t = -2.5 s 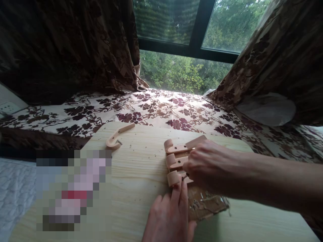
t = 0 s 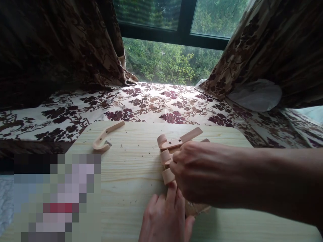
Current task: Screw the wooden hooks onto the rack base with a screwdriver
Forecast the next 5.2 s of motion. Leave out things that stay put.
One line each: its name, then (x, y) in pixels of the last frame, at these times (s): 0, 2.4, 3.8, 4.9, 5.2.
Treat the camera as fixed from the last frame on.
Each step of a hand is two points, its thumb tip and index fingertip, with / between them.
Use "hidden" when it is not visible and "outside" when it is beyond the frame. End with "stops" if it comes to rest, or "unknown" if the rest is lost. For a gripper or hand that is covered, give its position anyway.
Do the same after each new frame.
wooden hook: (171, 177) (179, 176) (171, 177) (174, 176) (187, 174)
brown rack base with hooks: (193, 202) (196, 187) (194, 191) (195, 191) (196, 181)
left hand: (181, 216)/(182, 196) (180, 214)/(182, 179) (179, 218)/(184, 188) (181, 217)/(183, 187) (179, 219)/(179, 178)

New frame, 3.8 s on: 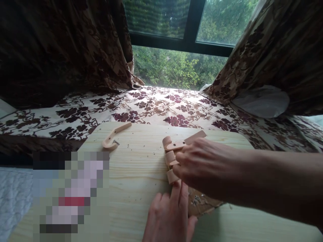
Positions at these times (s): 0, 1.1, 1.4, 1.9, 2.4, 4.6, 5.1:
black-handled screwdriver: hidden hidden (192, 163) (236, 168) (226, 167) hidden hidden
wooden hook: (174, 177) (177, 177) (190, 175) (194, 172) (193, 170) (196, 174) (196, 174)
brown rack base with hooks: (197, 193) (197, 194) (198, 184) (193, 180) stops
left hand: (182, 217)/(186, 188) (183, 216)/(185, 187) (181, 218)/(182, 178) (175, 196)/(165, 173) (182, 185)/(175, 167) (117, 146)/(115, 143) (119, 144)/(117, 142)

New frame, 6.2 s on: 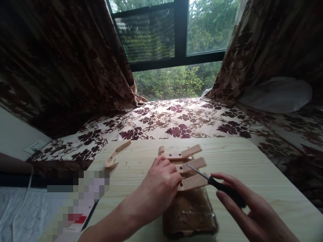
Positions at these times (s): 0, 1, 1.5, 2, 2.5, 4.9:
black-handled screwdriver: (217, 184) (211, 197) (205, 192) (204, 190) (201, 189) hidden
wooden hook: (189, 183) (190, 182) (189, 183) (179, 185) stops
left hand: (180, 181)/(182, 188) (184, 183)/(185, 190) (180, 184)/(185, 180) (175, 220)/(182, 210) (187, 214)/(185, 189) (190, 211)/(185, 187)
right hand: (220, 194)/(212, 177) (215, 201)/(204, 197) (207, 197)/(198, 192) (208, 195)/(200, 193) (205, 196)/(201, 197) unknown

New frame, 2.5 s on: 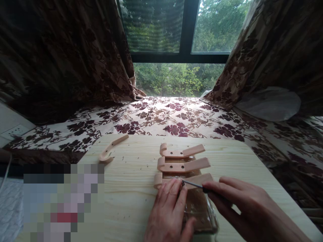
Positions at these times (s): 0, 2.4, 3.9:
black-handled screwdriver: (207, 190) hidden (186, 177)

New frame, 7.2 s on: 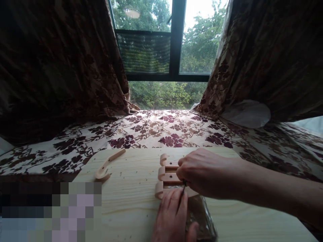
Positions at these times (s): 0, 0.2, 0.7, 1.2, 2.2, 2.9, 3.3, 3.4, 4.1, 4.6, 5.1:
black-handled screwdriver: (185, 184) (184, 183) (185, 184) (184, 187) (184, 188) (185, 183) (185, 183) (185, 183) (200, 168) (209, 182) (208, 183)
wooden hook: (186, 192) (186, 192) (186, 192) (166, 190) (163, 191) (186, 193) (187, 193) (187, 192) (187, 191) (186, 191) (189, 189)
left hand: (186, 220)/(187, 194) (188, 217)/(186, 193) (192, 218)/(186, 193) (196, 220)/(186, 195) (197, 219)/(185, 194) (196, 221)/(186, 195) (193, 217)/(187, 193) (193, 217)/(187, 193) (188, 219)/(187, 194) (181, 197)/(183, 181) (184, 191)/(188, 177)
right hand: (192, 180)/(194, 186) (193, 178)/(192, 181) (191, 178)/(195, 182) (190, 182)/(193, 189) (190, 181)/(192, 188) (190, 178)/(191, 182) (191, 177)/(193, 181) (190, 177)/(192, 182) (202, 172)/(209, 176) (209, 187)/(202, 180) (208, 188)/(202, 180)

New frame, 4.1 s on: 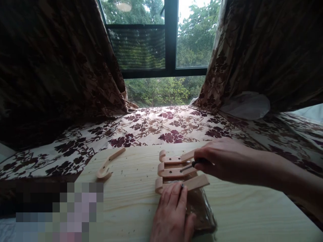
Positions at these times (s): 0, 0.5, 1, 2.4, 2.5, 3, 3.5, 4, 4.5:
black-handled screwdriver: (197, 162) (207, 175) (207, 176) (208, 177) (208, 177) (208, 178) (219, 177) (207, 184) (203, 184)
left hand: (188, 211)/(186, 188) (180, 191)/(181, 175) (182, 185)/(186, 171) (185, 183)/(189, 179) (186, 185)/(189, 179) (183, 189)/(188, 184) (183, 186)/(189, 183) (181, 188)/(187, 183) (181, 189)/(186, 180)
right hand: (199, 166)/(207, 170) (207, 180)/(201, 174) (206, 181)/(200, 173) (208, 182)/(200, 175) (208, 182)/(200, 175) (208, 183)/(200, 176) (222, 184)/(215, 176) (208, 192)/(201, 188) (203, 189)/(197, 192)

